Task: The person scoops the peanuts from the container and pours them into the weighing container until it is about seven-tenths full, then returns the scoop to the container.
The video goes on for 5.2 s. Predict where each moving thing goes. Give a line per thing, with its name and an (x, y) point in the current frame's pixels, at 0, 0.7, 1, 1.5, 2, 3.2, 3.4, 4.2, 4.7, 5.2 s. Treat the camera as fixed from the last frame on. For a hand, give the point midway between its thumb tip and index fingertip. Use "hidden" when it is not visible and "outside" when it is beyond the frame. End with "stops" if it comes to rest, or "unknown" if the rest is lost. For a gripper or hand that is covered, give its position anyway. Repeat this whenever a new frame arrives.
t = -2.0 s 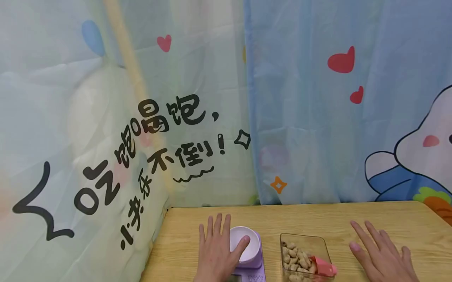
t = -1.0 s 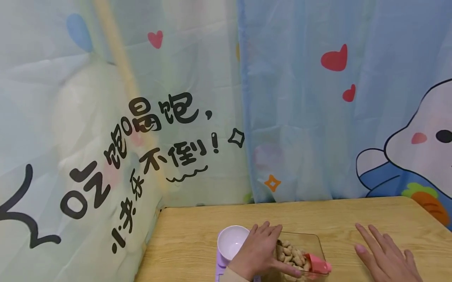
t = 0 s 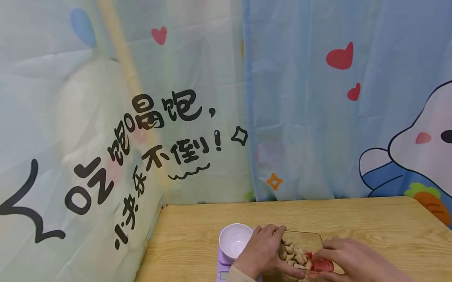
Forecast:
pink plastic scoop: (321, 264) (316, 259) (317, 258) (317, 256) (316, 255) (322, 256) (322, 257) (325, 253) (324, 238) (303, 221)
left hand: (304, 241) (305, 241) (305, 241) (305, 241) (305, 242) (262, 219) (253, 223) (251, 231) stops
right hand: (324, 261) (331, 257) (328, 256) (334, 248) (339, 251) (344, 255) (345, 254) (347, 247) (347, 235) (327, 219)

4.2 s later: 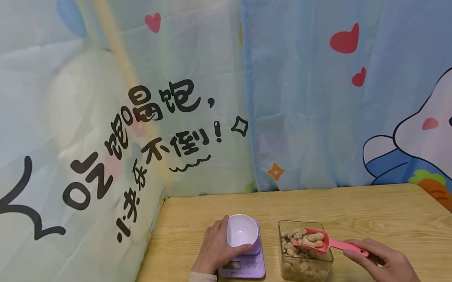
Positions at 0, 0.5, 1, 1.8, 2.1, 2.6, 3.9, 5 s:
pink plastic scoop: (327, 243) (326, 228) (305, 212) (263, 216) (263, 224) (268, 222) (284, 219) (318, 238)
right hand: (349, 237) (350, 225) (329, 209) (287, 209) (284, 215) (287, 216) (308, 213) (336, 232)

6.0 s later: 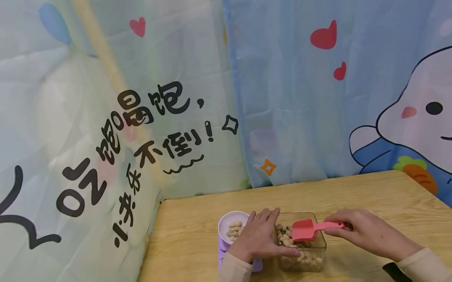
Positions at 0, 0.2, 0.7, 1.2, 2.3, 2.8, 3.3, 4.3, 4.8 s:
left hand: (299, 221) (301, 221) (300, 221) (300, 221) (299, 222) (300, 221) (300, 221) (251, 213) (252, 217)

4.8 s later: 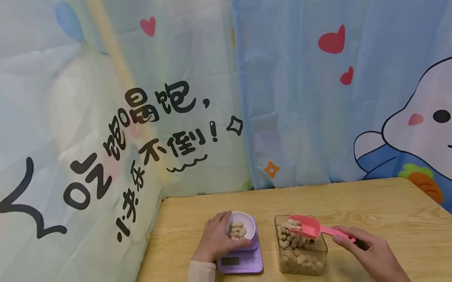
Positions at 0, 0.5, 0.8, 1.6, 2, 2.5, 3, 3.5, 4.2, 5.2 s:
pink plastic scoop: (318, 229) (300, 220) (280, 215) (266, 222) (266, 222) (263, 221) (265, 223) (268, 226) (302, 224) (308, 235)
right hand: (340, 224) (323, 215) (303, 209) (285, 216) (284, 217) (281, 215) (284, 216) (288, 217) (326, 216) (326, 228)

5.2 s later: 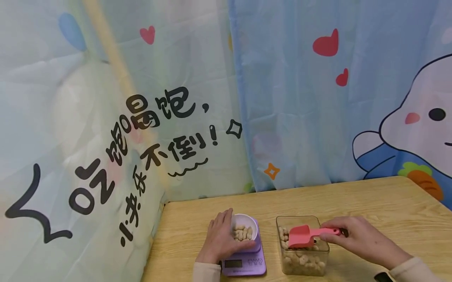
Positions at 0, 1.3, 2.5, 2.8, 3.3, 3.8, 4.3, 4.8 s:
pink plastic scoop: (309, 235) (309, 233) (312, 237) (309, 237) (307, 237) (308, 235) (316, 234) (320, 235)
left hand: (257, 217) (303, 226) stops
right hand: (326, 227) (320, 227) (330, 227) (329, 228) (328, 227) (331, 226) (338, 227) (342, 229)

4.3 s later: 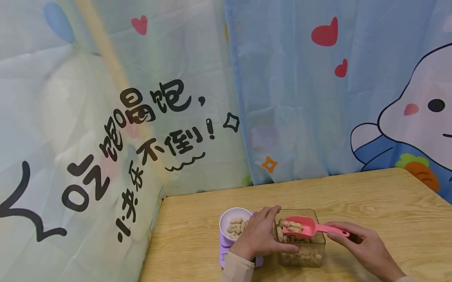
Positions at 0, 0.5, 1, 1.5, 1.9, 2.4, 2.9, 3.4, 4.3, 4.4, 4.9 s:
pink plastic scoop: (313, 227) (317, 228) (318, 229) (318, 228) (318, 228) (319, 220) (300, 213) (275, 210) (265, 220) stops
left hand: (300, 219) (298, 219) (258, 208) (252, 213) stops
right hand: (335, 220) (339, 222) (338, 222) (339, 223) (339, 223) (340, 214) (322, 206) (297, 203) (284, 213) stops

